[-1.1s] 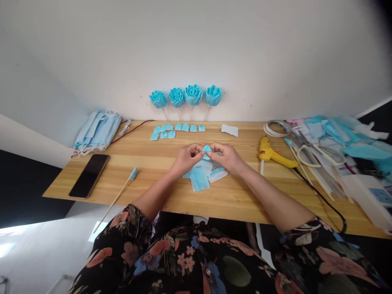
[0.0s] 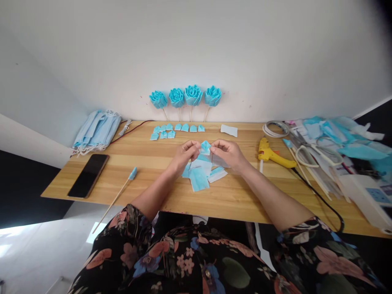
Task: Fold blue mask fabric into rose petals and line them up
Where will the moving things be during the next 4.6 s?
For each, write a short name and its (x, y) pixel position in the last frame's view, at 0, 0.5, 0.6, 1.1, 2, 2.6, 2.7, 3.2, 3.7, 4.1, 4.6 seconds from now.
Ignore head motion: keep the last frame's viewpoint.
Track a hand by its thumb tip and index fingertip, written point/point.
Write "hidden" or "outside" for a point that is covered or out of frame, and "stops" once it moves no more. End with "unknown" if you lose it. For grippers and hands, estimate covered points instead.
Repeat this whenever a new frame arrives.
folded blue fabric petal: (205, 148) (201, 148) (202, 150) (205, 146) (180, 135) (181, 135) (181, 135) (181, 135) (180, 135) (181, 136) (192, 134)
left hand: (202, 144)/(199, 150) (208, 154)/(202, 156) (208, 155)/(202, 157) (207, 151)/(201, 154) (207, 152)/(209, 157) (206, 151)/(207, 156) (206, 151)/(208, 156) (206, 151)/(207, 156) (205, 151)/(206, 157) (204, 149)/(203, 158) (197, 140)/(194, 148)
right hand: (209, 149)/(212, 152) (208, 150)/(209, 155) (207, 152)/(209, 155) (210, 144)/(212, 148) (184, 132)/(185, 137) (186, 131)/(185, 137) (187, 131)/(186, 135) (182, 139)/(182, 139) (183, 138)/(184, 138) (184, 134)/(186, 137) (199, 138)/(202, 140)

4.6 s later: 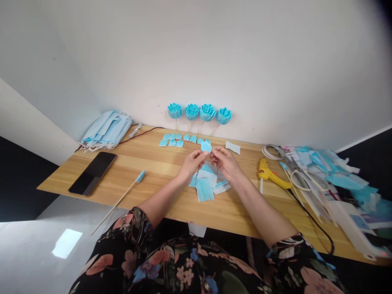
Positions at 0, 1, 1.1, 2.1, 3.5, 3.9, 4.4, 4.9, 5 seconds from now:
folded blue fabric petal: (206, 146) (219, 142) stops
blue and white mask fabric piece: (233, 147) hidden hidden (229, 144) (229, 143) (222, 153) (212, 159) (219, 156) (219, 153)
right hand: (212, 151)/(212, 153) (222, 138)/(221, 141) (221, 138)/(220, 141) (233, 147)/(229, 145) (231, 146)/(232, 149) (229, 149)/(229, 154) (223, 153)/(216, 159) (222, 154)/(221, 156) (222, 154)/(220, 157)

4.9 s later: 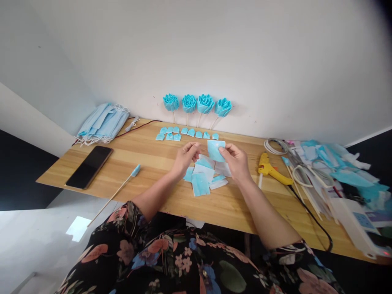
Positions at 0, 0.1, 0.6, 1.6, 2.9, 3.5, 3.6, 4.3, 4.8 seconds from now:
blue and white mask fabric piece: (216, 150) (217, 147) (203, 147) (204, 149) (205, 148) stops
left hand: (200, 143)/(202, 149) (200, 141)/(204, 150) (201, 147)/(203, 146) (204, 150)/(205, 148) (205, 153)/(203, 151) (206, 150)/(204, 140) (209, 152)/(207, 146) (210, 154)/(207, 161) (207, 151)/(204, 159)
right hand: (219, 148)/(219, 150) (219, 149)/(217, 151) (224, 149)/(216, 142) (213, 154)/(213, 155) (212, 154)/(213, 141) (212, 154)/(212, 142) (213, 153)/(213, 142) (214, 152)/(213, 144) (212, 155)/(211, 142)

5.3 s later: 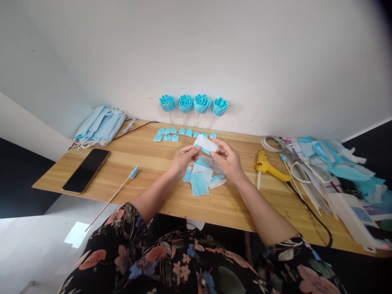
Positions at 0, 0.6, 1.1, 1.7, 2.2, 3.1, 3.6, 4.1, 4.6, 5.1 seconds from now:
blue and white mask fabric piece: (205, 145) (204, 146) (202, 146) (203, 146) (205, 146) (206, 146) (206, 148) (208, 146) (210, 154) (210, 154)
left hand: (202, 147)/(199, 156) (204, 148)/(201, 155) (202, 145)/(199, 150) (203, 148)/(200, 154) (205, 150)/(200, 159) (209, 152)/(203, 156) (207, 154)/(200, 158) (206, 151)/(205, 157) (211, 158)/(204, 165) (208, 153)/(203, 162)
right hand: (211, 153)/(210, 139) (209, 154)/(208, 142) (214, 153)/(208, 141) (208, 154)/(205, 156) (209, 153)/(210, 154) (209, 152)/(208, 149) (207, 155)/(207, 154) (208, 153)/(210, 154) stops

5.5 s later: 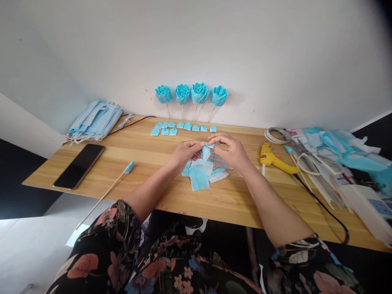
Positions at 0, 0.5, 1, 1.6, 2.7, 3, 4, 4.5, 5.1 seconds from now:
blue and white mask fabric piece: (208, 148) (207, 147) (204, 142) (206, 140) stops
left hand: (207, 142)/(202, 153) (205, 141)/(201, 149) (200, 138)/(199, 144) (202, 138)/(201, 144) (203, 142)/(200, 150) (203, 142)/(201, 149) (205, 142)/(203, 150) stops
right hand: (214, 147)/(209, 146) (209, 143)/(209, 145) (216, 138)/(216, 139) (206, 146)/(208, 150) (212, 137)/(212, 148) (207, 142)/(208, 146) (208, 143)/(209, 148) (253, 138)/(248, 133) (280, 165)/(272, 153)

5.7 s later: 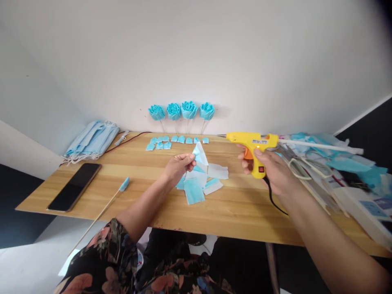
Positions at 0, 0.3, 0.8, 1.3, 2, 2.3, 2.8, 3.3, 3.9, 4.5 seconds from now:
yellow hot glue gun: (255, 145) (237, 153) (232, 157) (231, 158) (230, 159) (232, 158) (229, 159) (229, 160) (228, 161) (233, 159)
left hand: (198, 154)/(194, 164) (197, 155)/(194, 164) (200, 157)/(196, 167) (200, 157)/(195, 167) (196, 153)/(192, 164) (193, 151)/(189, 163) (194, 152)/(190, 164) (194, 151)/(189, 163) (191, 149)/(187, 162) (195, 153)/(191, 165)
right hand: (252, 148)/(241, 152) (240, 156)/(229, 167) (232, 161)/(225, 173) (232, 161)/(228, 175) (231, 162)/(226, 175) (232, 162)/(226, 174) (229, 163)/(228, 177) (229, 164)/(229, 178) (228, 166)/(227, 178) (233, 164)/(228, 176)

